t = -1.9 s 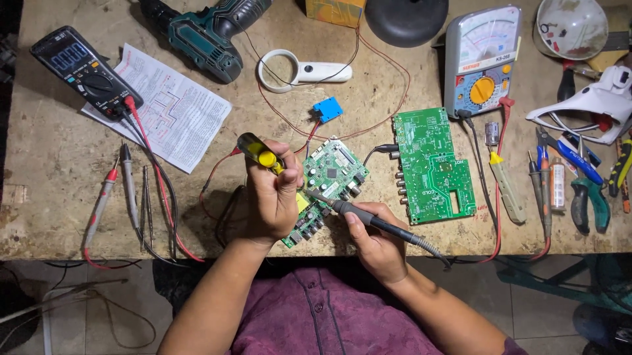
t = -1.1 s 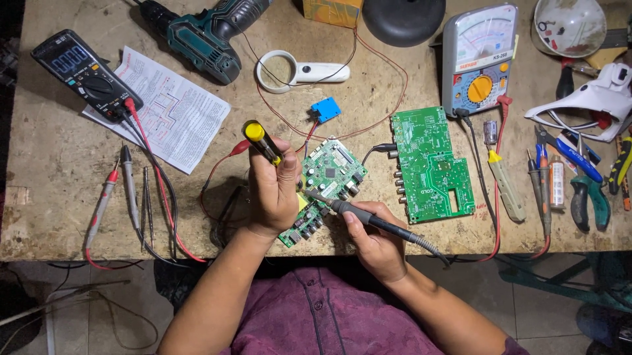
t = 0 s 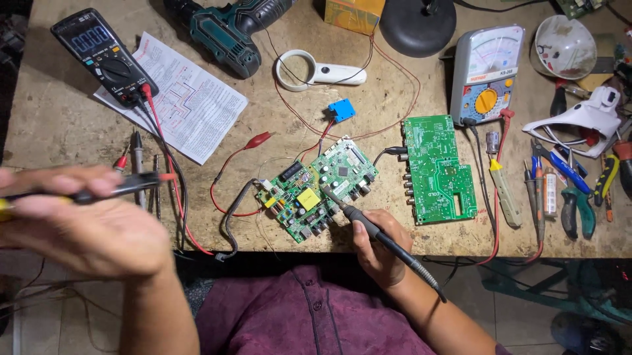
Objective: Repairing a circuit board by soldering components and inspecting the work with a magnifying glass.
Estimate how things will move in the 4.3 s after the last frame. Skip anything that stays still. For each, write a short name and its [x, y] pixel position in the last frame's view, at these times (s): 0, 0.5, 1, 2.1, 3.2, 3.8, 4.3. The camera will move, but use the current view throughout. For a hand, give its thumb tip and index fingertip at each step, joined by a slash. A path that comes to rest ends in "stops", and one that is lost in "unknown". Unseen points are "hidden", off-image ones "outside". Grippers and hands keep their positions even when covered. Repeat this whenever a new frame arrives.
black and yellow desoldering pump: [74, 195] [251, 166] [259, 163] [55, 209] [199, 169] [261, 150] [266, 150]
left hand: [37, 205]/[52, 201] [272, 167]/[259, 150] [282, 162]/[274, 148] [54, 213]/[85, 201] [225, 172]/[206, 148] [281, 152]/[270, 130] [285, 150]/[274, 129]

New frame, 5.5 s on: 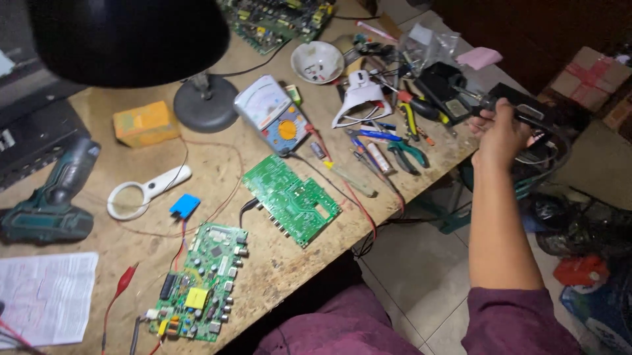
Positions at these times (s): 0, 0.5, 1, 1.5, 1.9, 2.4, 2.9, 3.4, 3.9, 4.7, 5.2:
grey soldering iron: [502, 106] [498, 87] [456, 89] [456, 89] [456, 89] hidden hidden hidden hidden hidden hidden
white magnifying glass: [147, 192] [147, 192] [147, 192] [147, 192] [147, 192] [150, 190] [173, 181] [231, 283] [242, 293] stops
green circuit board with yellow transformer: [202, 282] [202, 282] [202, 282] [204, 280] [202, 281] [205, 280] [197, 285] [190, 287] [184, 286] stops
right hand: [502, 103]/[491, 111] [479, 85]/[472, 92] [460, 94]/[463, 98] [340, 153]/[341, 144] [293, 148]/[291, 134] [172, 181]/[145, 167] [198, 185]/[186, 179] [254, 292]/[240, 269] [262, 297]/[251, 273] stops

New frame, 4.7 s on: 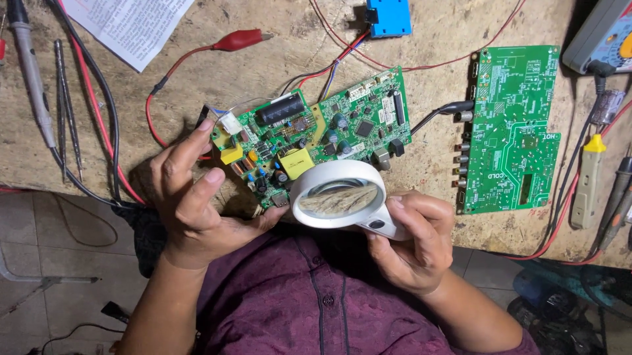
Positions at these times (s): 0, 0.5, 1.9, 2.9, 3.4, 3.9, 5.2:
white magnifying glass: [354, 202] [356, 200] [353, 200] [355, 213] [354, 214] [350, 212] [327, 211]
left hand: [287, 208]/[216, 176] [292, 207]/[213, 159] [294, 210]/[215, 150] [291, 214]/[219, 163] [291, 212]/[220, 169] [287, 211]/[219, 170] [258, 221]/[217, 169]
right hand: [374, 231]/[396, 206] [375, 229]/[396, 204] [373, 230]/[396, 204] [377, 239]/[398, 212] [377, 239]/[396, 213] [375, 239]/[394, 213] [356, 243]/[372, 214]

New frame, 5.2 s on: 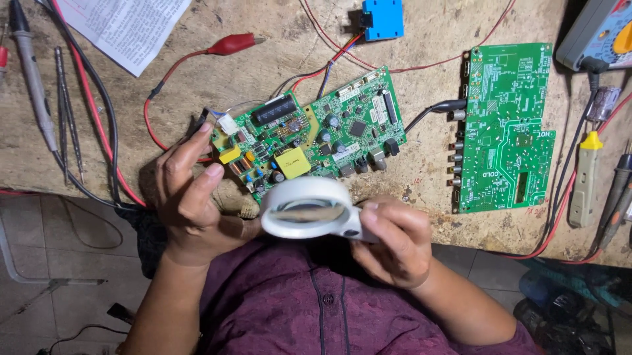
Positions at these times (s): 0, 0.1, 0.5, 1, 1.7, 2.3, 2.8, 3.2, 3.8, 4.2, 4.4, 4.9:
white magnifying glass: [323, 213] [296, 241] [287, 241] [520, 169] [312, 200] [305, 212] [328, 204] [425, 173] [438, 97] [447, 99] [450, 165] [423, 182]
green circuit board with yellow transformer: [310, 140] [308, 146] [307, 148] [309, 151] [312, 145] [305, 145] [305, 144] [315, 161] [342, 154] [341, 152] stops
left hand: [253, 222]/[213, 172] [274, 210]/[212, 175] [243, 236]/[207, 179] [286, 212]/[206, 189] [279, 219]/[207, 191] [251, 218]/[205, 185] [274, 218]/[202, 179] [316, 239]/[229, 199] [304, 239]/[291, 226] [294, 248]/[291, 244] [260, 245]/[255, 239] [301, 222]/[281, 185]
right hand: [352, 244]/[366, 215] [342, 250]/[338, 233] [331, 248]/[327, 234] [444, 231]/[488, 169] [317, 232]/[337, 198] [315, 238]/[334, 207] [333, 236]/[355, 199] [411, 218]/[424, 185] [427, 142]/[426, 114] [429, 150]/[442, 120] [429, 210]/[451, 176] [412, 223]/[431, 191]

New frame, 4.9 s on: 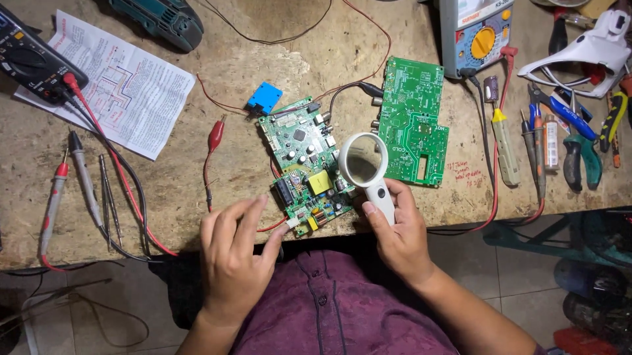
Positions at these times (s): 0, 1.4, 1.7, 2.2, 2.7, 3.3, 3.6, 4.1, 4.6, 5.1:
white magnifying glass: [369, 176] [375, 179] [323, 229] [324, 230] [341, 215] [368, 204] [365, 201] [370, 189] [328, 231] [322, 235]
small blue module with wires: [265, 98] [265, 98] [265, 98] [265, 98] [265, 98] [222, 110] [196, 145] [207, 140] stops
left hand: [283, 224]/[260, 197] [306, 235]/[268, 180] [303, 232]/[266, 194] [296, 231]/[268, 195] [305, 233]/[246, 165] [233, 110]/[216, 90] [211, 137]/[191, 139] [248, 159]/[246, 149] [308, 238]/[269, 193] [287, 230]/[265, 183]
right hand: [370, 207]/[379, 182] [370, 213]/[382, 188] [335, 257]/[343, 224] [333, 258]/[342, 224] [349, 243]/[358, 213] [368, 233]/[378, 206] [368, 230]/[379, 202] [365, 217]/[376, 192] [338, 258]/[345, 224] [331, 262]/[338, 227]

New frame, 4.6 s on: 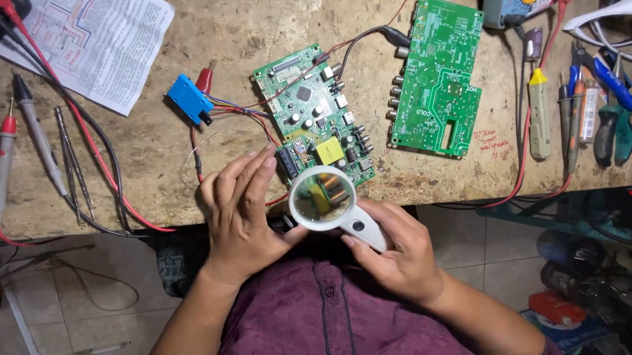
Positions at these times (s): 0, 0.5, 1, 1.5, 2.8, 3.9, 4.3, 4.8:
white magnifying glass: [337, 209] [330, 214] [328, 214] [324, 219] [327, 220] [331, 214] [329, 213] [330, 220]
left hand: [315, 218]/[271, 166] [292, 210]/[265, 153] [279, 190]/[271, 168] [282, 198]/[272, 171] [286, 195]/[272, 171] [297, 204]/[271, 167] [287, 199]/[265, 158] [292, 198]/[267, 167]

